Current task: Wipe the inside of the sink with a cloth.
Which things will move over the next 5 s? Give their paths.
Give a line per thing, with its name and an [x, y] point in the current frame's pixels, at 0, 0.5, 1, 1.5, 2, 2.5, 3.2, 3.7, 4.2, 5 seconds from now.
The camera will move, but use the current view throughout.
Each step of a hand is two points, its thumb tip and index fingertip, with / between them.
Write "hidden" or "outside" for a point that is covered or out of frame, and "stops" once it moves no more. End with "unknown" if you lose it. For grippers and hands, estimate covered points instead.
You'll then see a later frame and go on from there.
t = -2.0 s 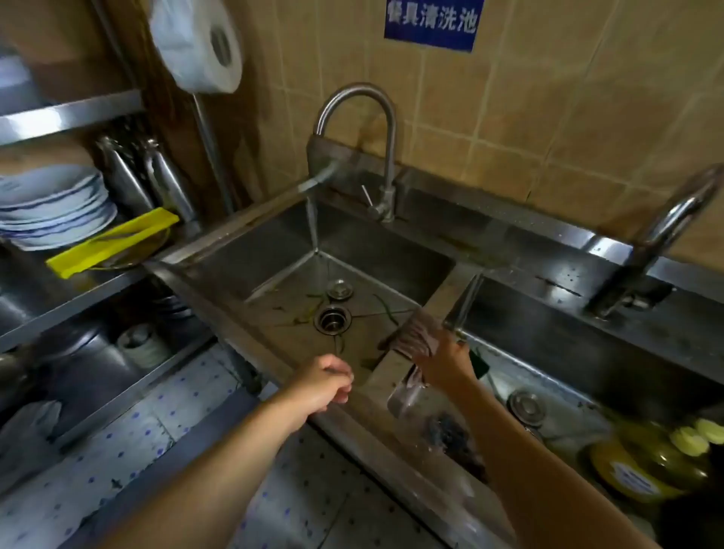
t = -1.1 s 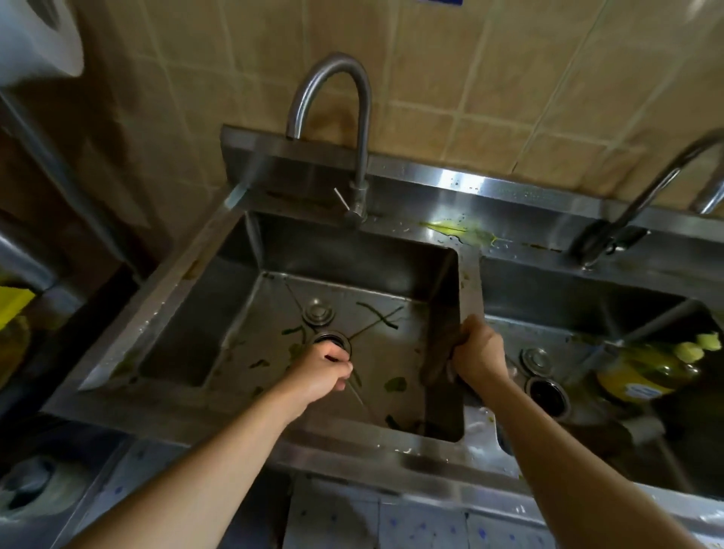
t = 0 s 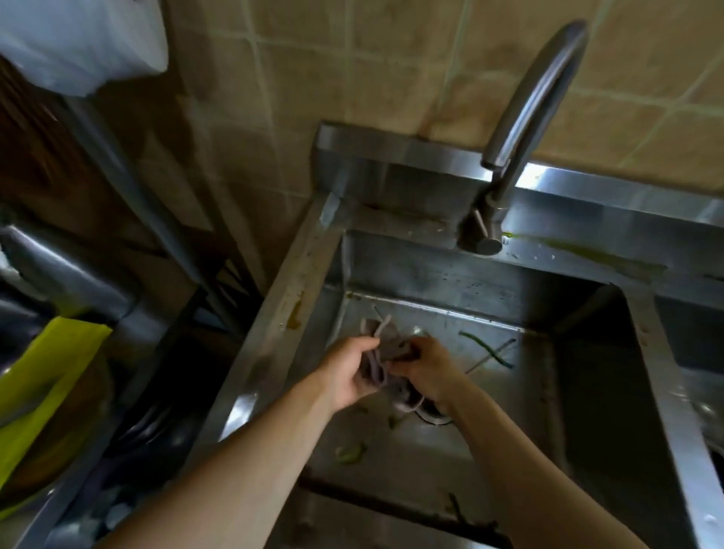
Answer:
gray-brown cleaning cloth: [388, 360] [368, 306] [350, 310] [386, 380] [341, 316] [366, 398] [351, 393] [311, 441] [391, 402] [389, 419]
green vegetable scraps: [394, 421] [394, 421] [394, 421] [394, 421] [394, 421] [394, 421] [394, 421] [394, 421] [416, 439] [451, 413]
left hand: [379, 343]/[392, 344] [330, 301]/[336, 267] [333, 297]/[330, 257] [327, 317]/[321, 274] [319, 317]/[312, 282] [318, 316]/[311, 279] [302, 352]/[297, 311] [293, 384]/[285, 338] [299, 385]/[288, 338] [349, 408]/[352, 373]
right hand: [385, 365]/[388, 355] [378, 290]/[374, 292] [353, 323]/[347, 301] [394, 379]/[385, 365] [343, 325]/[342, 300] [365, 406]/[353, 396] [341, 408]/[334, 398] [310, 452]/[302, 436] [391, 420]/[381, 406] [398, 416]/[389, 403]

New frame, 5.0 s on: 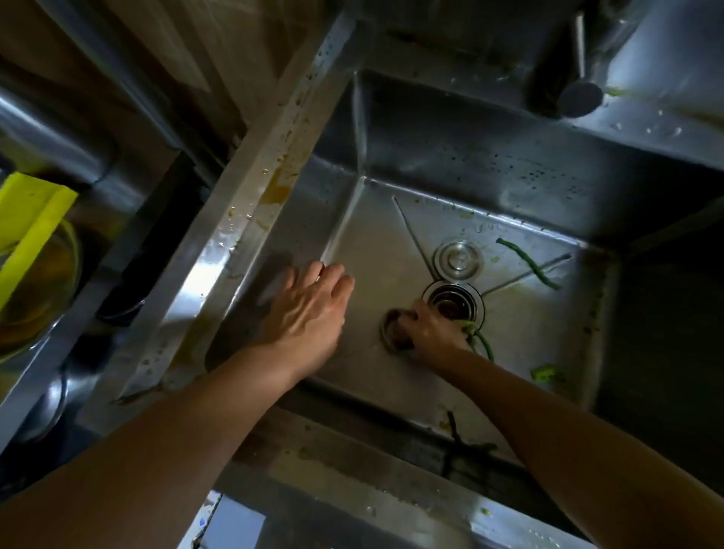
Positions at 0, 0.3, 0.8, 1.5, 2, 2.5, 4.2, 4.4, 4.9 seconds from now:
gray-brown cleaning cloth: [396, 331] [452, 420] [438, 358] [540, 422] [466, 334] [571, 443] [538, 411] [549, 421] [542, 428]
green vegetable scraps: [473, 334] [463, 318] stops
left hand: [343, 315]/[352, 274] [378, 339]/[396, 314] [409, 329]/[399, 310] [397, 337]/[421, 310] [405, 328]/[417, 309] [404, 330]/[424, 307] [484, 370]/[513, 347] [539, 404]/[560, 385] [559, 453]/[567, 427]
right hand: [407, 330]/[399, 313] [455, 408]/[437, 394] [440, 355]/[439, 336] [546, 407]/[567, 411] [467, 335]/[495, 333] [546, 420]/[578, 427] [611, 369]/[609, 360] [716, 344]/outside outside

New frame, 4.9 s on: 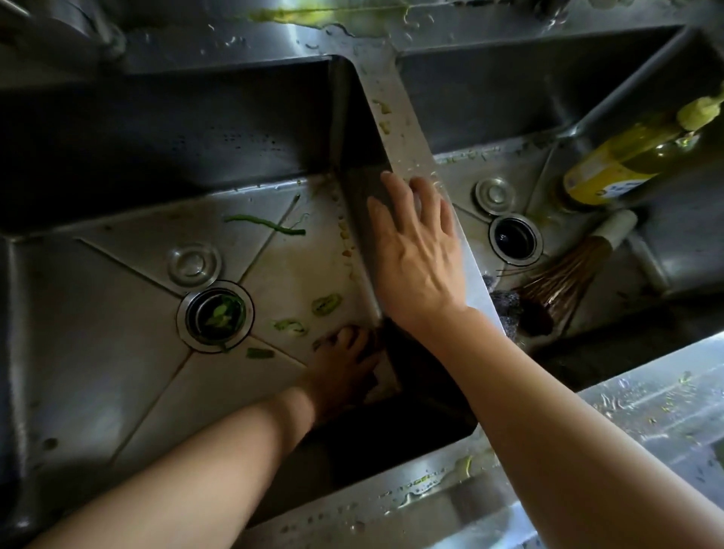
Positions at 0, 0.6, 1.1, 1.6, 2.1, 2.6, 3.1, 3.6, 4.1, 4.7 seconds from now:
gray-brown cleaning cloth: [353, 364] [300, 320] [340, 281] [321, 206] [326, 241] [272, 228] [270, 270] [227, 295] [202, 273] [221, 213]
left hand: [372, 377]/[373, 347] [296, 306]/[308, 284] [351, 270]/[340, 256] [313, 229]/[311, 192] [327, 231]/[326, 206] [263, 230]/[264, 201] [265, 262]/[264, 243] [221, 295]/[201, 259] [197, 302]/[168, 239] [199, 302]/[179, 250]
right hand: [379, 236]/[380, 202] [386, 237]/[380, 205] [377, 193]/[378, 135] [370, 174]/[373, 105] [378, 166]/[379, 114] [366, 178]/[374, 112] [368, 172]/[374, 105] [228, 283]/[236, 217] [225, 277]/[207, 253] [231, 224]/[218, 198]

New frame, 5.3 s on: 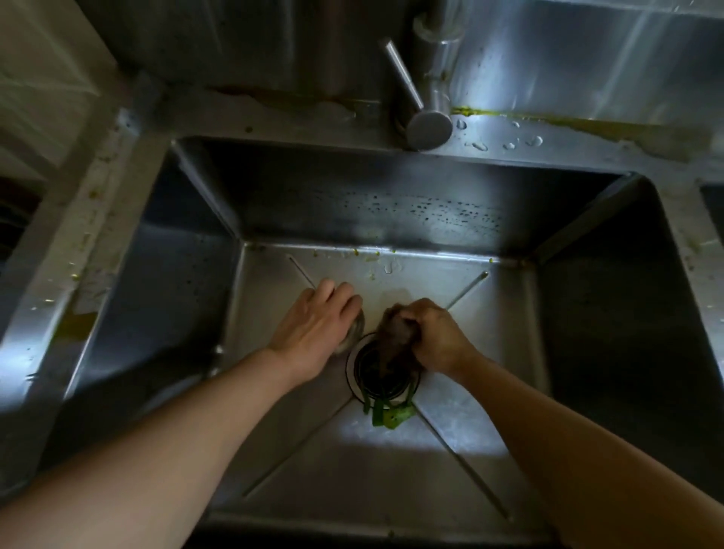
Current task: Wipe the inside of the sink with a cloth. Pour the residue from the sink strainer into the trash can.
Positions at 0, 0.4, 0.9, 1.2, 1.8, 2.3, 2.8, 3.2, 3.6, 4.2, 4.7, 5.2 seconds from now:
gray-brown cleaning cloth: [396, 337] [371, 270] [425, 342] [436, 457] [391, 424] [354, 409] [452, 375] [468, 391] stops
metal sink strainer basket: [382, 370] [382, 370] [382, 370] [382, 370] [382, 370] [382, 370] [382, 370] [382, 370] [380, 367] [383, 369] [385, 370] [421, 374]
round metal drain lid: [348, 328] [325, 291] [337, 296] stops
green vegetable scraps: [388, 405] [388, 405] [388, 405] [385, 397] [377, 365] [380, 362] [380, 362] [380, 362] [380, 362] [386, 354] [386, 352] [423, 361]
left hand: [329, 333]/[360, 291] [335, 315]/[310, 262] [332, 329]/[322, 281] [316, 390]/[324, 354] [298, 397]/[319, 357] [293, 393]/[312, 365] [307, 397]/[324, 364] [325, 396]/[341, 358] [323, 395]/[335, 357] [368, 362]/[358, 357] [360, 374]/[362, 365] [376, 367]/[389, 368]
right hand: [411, 337]/[397, 328] [371, 290]/[367, 255] [438, 356]/[435, 337] [431, 465]/[431, 428] [394, 415]/[409, 409] [360, 403]/[376, 401] [440, 400]/[467, 370] [413, 406]/[403, 368] [393, 382]/[392, 373] [402, 381]/[401, 371] [414, 393]/[405, 379] [412, 426]/[451, 339]

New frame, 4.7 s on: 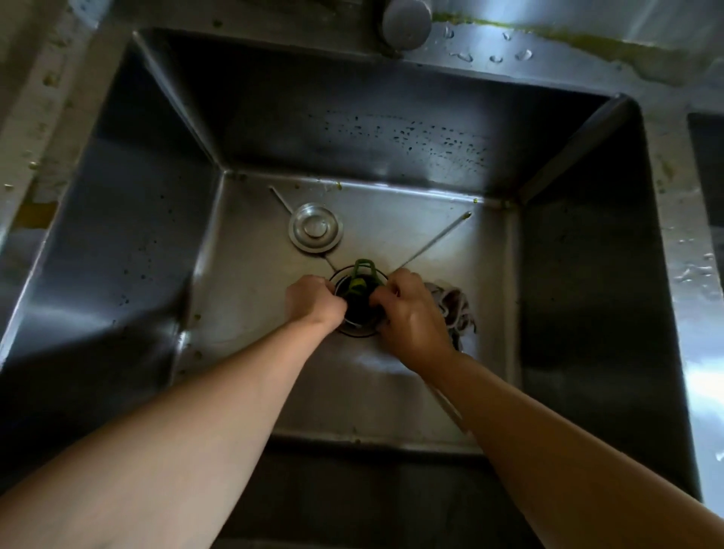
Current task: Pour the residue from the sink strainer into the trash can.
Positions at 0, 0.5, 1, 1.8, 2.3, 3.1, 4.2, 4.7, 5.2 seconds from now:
metal sink strainer basket: [360, 297] [386, 284] [510, 349] hidden hidden outside outside outside outside
green vegetable scraps: [362, 281] [390, 275] [521, 326] hidden hidden outside outside outside outside
left hand: [336, 301]/[338, 293] [344, 280]/[355, 277] [442, 315]/[465, 311] outside outside outside outside outside outside
right hand: [386, 319]/[379, 306] [376, 336]/[421, 258] [448, 399]/[531, 316] unknown

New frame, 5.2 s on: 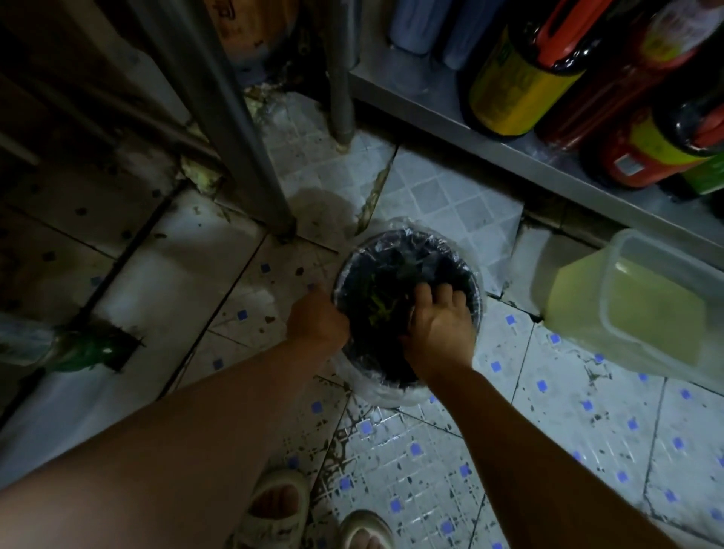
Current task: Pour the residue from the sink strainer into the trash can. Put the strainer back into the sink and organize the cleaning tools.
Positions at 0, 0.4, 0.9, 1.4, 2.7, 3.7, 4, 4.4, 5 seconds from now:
metal sink strainer basket: [414, 317] [423, 339] [500, 373] hidden hidden hidden hidden hidden hidden
left hand: [336, 312]/[319, 297] [328, 311]/[301, 282] [363, 337]/[364, 323] unknown
right hand: [404, 329]/[418, 289] [415, 341]/[437, 297] [462, 458]/[515, 309] unknown

